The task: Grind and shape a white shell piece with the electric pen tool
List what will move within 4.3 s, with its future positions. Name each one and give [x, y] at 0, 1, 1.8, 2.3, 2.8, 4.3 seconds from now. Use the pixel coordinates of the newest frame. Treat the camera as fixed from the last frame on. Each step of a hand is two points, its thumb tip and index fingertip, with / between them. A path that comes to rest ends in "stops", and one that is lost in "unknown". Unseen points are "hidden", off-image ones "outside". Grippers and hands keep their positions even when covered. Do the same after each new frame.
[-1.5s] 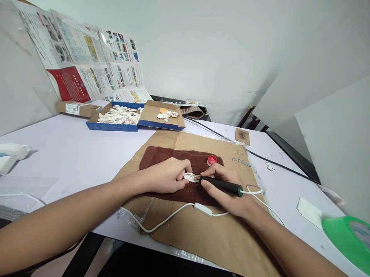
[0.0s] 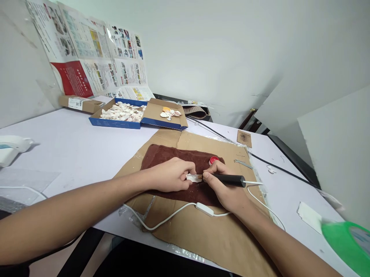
black electric pen tool with white cord: [224, 179] [223, 184] [216, 200] [215, 201] [215, 186] [223, 194]
right hand: [202, 172]/[209, 180] [201, 177]/[212, 184] [200, 184]/[205, 189] [200, 185]/[203, 191] [200, 180]/[204, 188] [203, 185]/[215, 189]

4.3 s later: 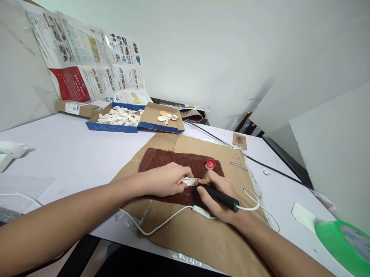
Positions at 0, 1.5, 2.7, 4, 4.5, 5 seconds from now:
white shell piece: [190, 182] [190, 182] [192, 168] [193, 160] [194, 164] [192, 183]
black electric pen tool with white cord: [219, 196] [218, 196] [245, 182] hidden hidden [240, 181]
left hand: [183, 185]/[189, 184] [184, 184]/[188, 186] [195, 171]/[198, 169] [191, 163]/[196, 157] [191, 167]/[197, 161] [190, 181]/[196, 183]
right hand: [199, 188]/[210, 191] [197, 185]/[211, 191] [223, 167]/[227, 173] unknown

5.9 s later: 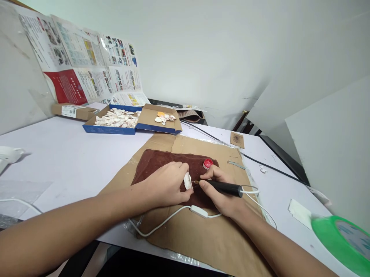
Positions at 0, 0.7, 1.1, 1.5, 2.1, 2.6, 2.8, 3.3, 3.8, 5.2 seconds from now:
black electric pen tool with white cord: [220, 186] [217, 193] [218, 183] [218, 184] [229, 179] [233, 180] [227, 180] [232, 184] [223, 188] [221, 190]
left hand: [188, 188]/[184, 181] [188, 190]/[186, 182] [189, 191]/[187, 182] [190, 189]/[187, 182] [186, 190]/[194, 172] [183, 187]/[196, 174] [183, 186]/[193, 174] [184, 183]/[192, 176] [182, 183]/[187, 179] [185, 183]/[189, 180]
right hand: [201, 180]/[206, 185] [198, 184]/[205, 189] [197, 176]/[206, 185] [197, 174]/[207, 185] [207, 167]/[215, 180] [212, 167]/[218, 180] [209, 167]/[209, 175] [205, 177]/[208, 170] [201, 180]/[207, 183] [200, 181]/[203, 184]

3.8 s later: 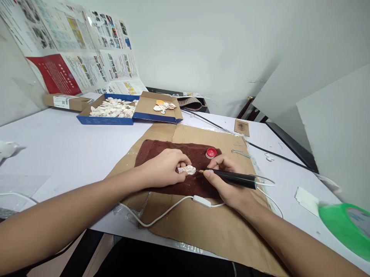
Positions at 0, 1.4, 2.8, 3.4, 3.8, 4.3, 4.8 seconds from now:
white shell piece: [187, 170] [188, 170] [213, 149] stops
black electric pen tool with white cord: [228, 177] [226, 180] [257, 155] [250, 153] [249, 153] stops
left hand: [184, 173]/[189, 169] [187, 173]/[191, 170] [217, 153]/[214, 151] [214, 153]/[212, 153] stops
right hand: [204, 169]/[211, 172] [203, 171]/[207, 174] [229, 147]/[237, 151] [228, 147]/[234, 151] [227, 148]/[232, 151] stops

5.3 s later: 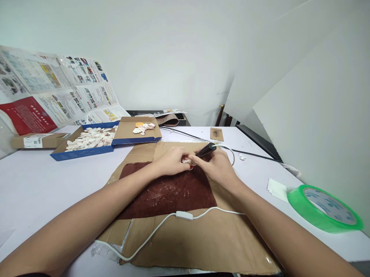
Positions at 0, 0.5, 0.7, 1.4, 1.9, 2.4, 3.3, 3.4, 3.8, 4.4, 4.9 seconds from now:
black electric pen tool with white cord: [205, 152] [209, 149] [208, 150] [207, 150] [206, 151] [209, 150] [214, 150] [213, 150] [210, 151] stops
right hand: [190, 155]/[192, 159] [194, 151]/[193, 157] [194, 152]/[193, 157] [192, 153]/[192, 157] [192, 153]/[192, 157] [195, 152]/[195, 156] [198, 150]/[197, 154] [197, 151]/[197, 155] [196, 152]/[196, 158] stops

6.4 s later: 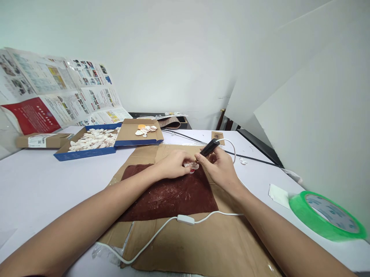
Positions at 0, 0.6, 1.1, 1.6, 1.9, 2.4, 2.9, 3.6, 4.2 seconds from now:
black electric pen tool with white cord: [209, 148] [207, 150] [207, 155] [201, 153] [205, 151] [204, 152] [205, 151] [208, 150] [208, 155]
right hand: [195, 153]/[200, 153] [194, 155]/[201, 158] [193, 158]/[198, 164] [191, 158]/[197, 161] [193, 156]/[199, 158] [192, 156]/[198, 157] [193, 155]/[199, 158] [196, 155]/[200, 156] [195, 157]/[199, 159]

